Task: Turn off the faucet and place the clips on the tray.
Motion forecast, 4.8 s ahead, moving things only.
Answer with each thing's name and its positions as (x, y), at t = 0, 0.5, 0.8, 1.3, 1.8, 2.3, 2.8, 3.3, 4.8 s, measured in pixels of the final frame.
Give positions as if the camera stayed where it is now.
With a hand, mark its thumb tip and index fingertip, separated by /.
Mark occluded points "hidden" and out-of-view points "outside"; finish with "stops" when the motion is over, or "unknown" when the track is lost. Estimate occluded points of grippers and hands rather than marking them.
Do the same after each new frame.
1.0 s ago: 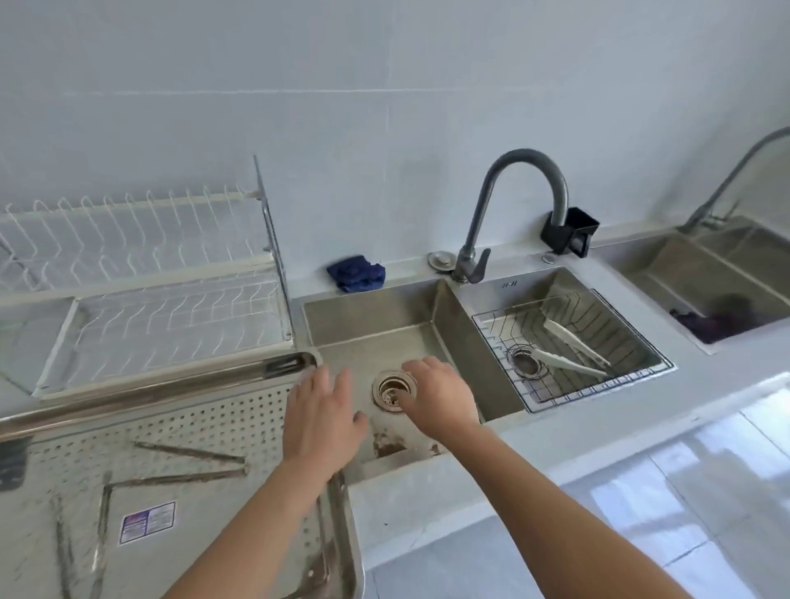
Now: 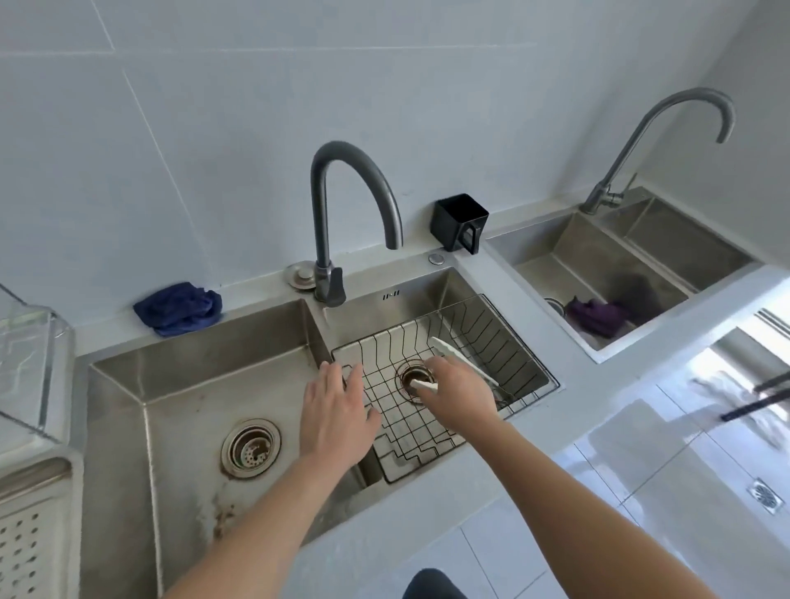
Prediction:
white plastic tongs: (454, 371) (445, 371) (447, 367) (399, 349) (219, 450) outside outside outside outside
left hand: (374, 405)/(355, 362) (402, 400)/(370, 371) (397, 405)/(370, 376) (356, 412)/(318, 381) (154, 583)/(62, 562) outside outside outside outside
right hand: (422, 383)/(425, 366) (450, 406)/(460, 343) (463, 386)/(459, 340) (412, 374)/(407, 313) (249, 485)/(231, 406) outside outside outside outside

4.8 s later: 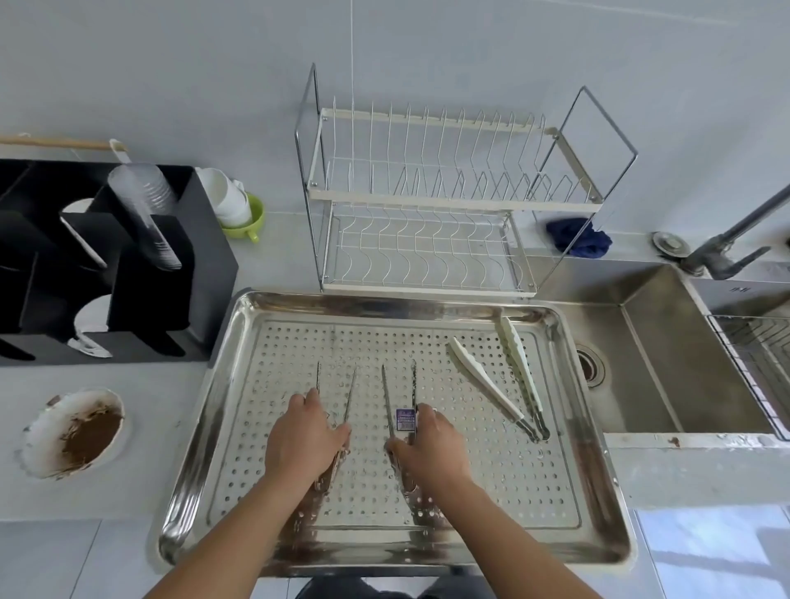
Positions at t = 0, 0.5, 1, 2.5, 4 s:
white plastic tongs: (509, 383) (509, 383) (509, 383) (443, 425) (442, 429)
thin metal tongs: (333, 408) (332, 409) (331, 409) (326, 432) (326, 432)
thin metal tongs: (400, 408) (384, 412) (383, 412) (381, 434) (381, 434)
left hand: (348, 418)/(310, 384) (348, 423)/(308, 386) (349, 419)/(305, 386) (295, 413)/(289, 389) (294, 414)/(289, 391)
right hand: (389, 437)/(413, 418) (370, 437)/(402, 403) (369, 438)/(406, 401) (419, 453)/(482, 418) (438, 433)/(488, 413)

